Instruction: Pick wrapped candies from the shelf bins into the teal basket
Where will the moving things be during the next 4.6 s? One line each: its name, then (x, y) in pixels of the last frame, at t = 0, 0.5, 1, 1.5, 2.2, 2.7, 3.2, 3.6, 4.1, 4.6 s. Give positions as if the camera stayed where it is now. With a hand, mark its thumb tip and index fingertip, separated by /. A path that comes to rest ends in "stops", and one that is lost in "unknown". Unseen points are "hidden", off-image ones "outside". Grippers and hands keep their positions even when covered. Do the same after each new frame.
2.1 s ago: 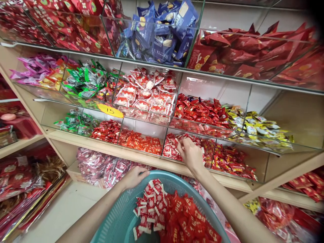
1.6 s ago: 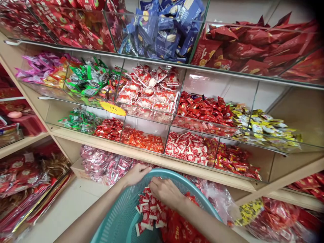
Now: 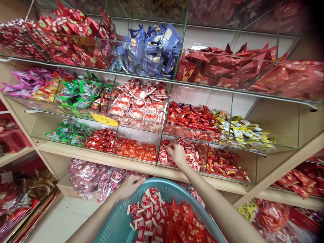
teal plastic basket: (159, 217) (159, 218) (159, 214) (159, 212) (160, 211) (159, 213) (159, 212) stops
right hand: (168, 146)/(168, 148) (181, 146)/(178, 145) (177, 138)/(182, 139) (175, 142)/(177, 143) (172, 148)/(173, 146) (173, 152)/(172, 152) (173, 155)/(173, 153) (172, 143)/(170, 140) (162, 141)/(162, 143) (162, 143)/(162, 143)

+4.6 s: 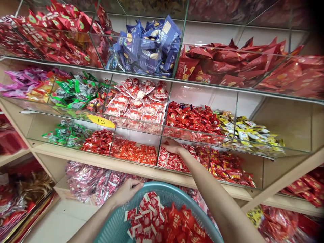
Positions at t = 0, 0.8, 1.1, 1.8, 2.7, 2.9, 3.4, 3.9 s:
teal plastic basket: (158, 218) (159, 222) (158, 223) (159, 223) (157, 229) (157, 230) (154, 235) (154, 231)
red and white wrapped candy: hidden hidden hidden hidden (162, 157) (164, 158) (143, 206) (136, 207)
right hand: (161, 145)/(162, 145) (162, 152)/(160, 155) (163, 154)/(161, 154) (164, 158)/(161, 159) (161, 158)/(162, 161) (165, 161)/(163, 161) (146, 202)/(147, 208) (141, 201)/(140, 207)

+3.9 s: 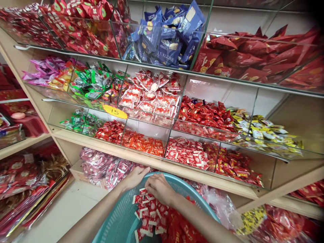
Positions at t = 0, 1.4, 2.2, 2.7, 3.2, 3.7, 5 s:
teal plastic basket: (159, 213) (163, 207) (162, 211) (161, 211) (162, 209) (163, 208) (162, 212)
red and white wrapped candy: hidden (181, 155) (154, 185) (152, 186) (153, 186) hidden hidden
right hand: (148, 187)/(148, 192) (180, 153)/(179, 155) (160, 182)/(159, 186) (156, 188)/(155, 192) (157, 184)/(156, 188) (172, 160)/(171, 161) (157, 182)/(156, 188)

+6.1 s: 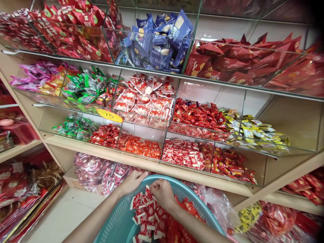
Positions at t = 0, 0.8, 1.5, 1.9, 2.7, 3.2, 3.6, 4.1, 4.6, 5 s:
red and white wrapped candy: hidden (187, 157) (188, 157) (189, 157) (161, 186) (158, 186) (158, 187) hidden hidden hidden
right hand: (153, 185)/(152, 194) (186, 158)/(185, 155) (188, 156)/(187, 158) (189, 157)/(187, 158) (166, 183)/(164, 186) (162, 184)/(161, 187) (162, 182)/(160, 182) (190, 175)/(188, 177) (192, 165)/(190, 163) (191, 163)/(189, 165)

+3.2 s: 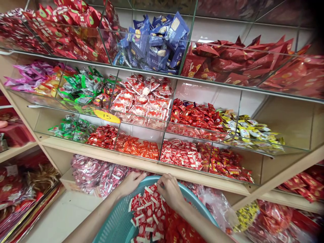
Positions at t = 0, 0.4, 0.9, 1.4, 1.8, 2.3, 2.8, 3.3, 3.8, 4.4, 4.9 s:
red and white wrapped candy: hidden hidden hidden hidden hidden (192, 162) (178, 165) (167, 185) (167, 190) hidden hidden
right hand: (161, 184)/(159, 188) (161, 183)/(158, 183) (188, 176)/(186, 178) (190, 165)/(188, 164) (189, 164)/(188, 165) (191, 165)/(188, 164) (182, 163)/(179, 165) (172, 180)/(170, 186) (171, 186)/(169, 191) (191, 162)/(191, 164) (192, 162)/(196, 163)

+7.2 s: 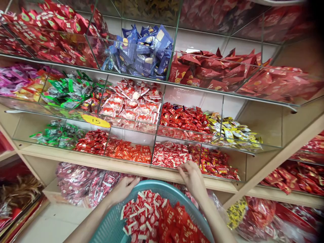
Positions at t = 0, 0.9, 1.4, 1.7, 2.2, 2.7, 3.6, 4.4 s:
red and white wrapped candy: hidden (186, 163) (188, 163) (167, 170) (161, 198) (158, 200) hidden hidden
right hand: (179, 167)/(179, 169) (185, 163)/(186, 167) (188, 162)/(189, 168) (173, 168)/(173, 174) (162, 194)/(165, 199) (160, 198)/(163, 204) (186, 162)/(184, 163) (184, 160)/(183, 164)

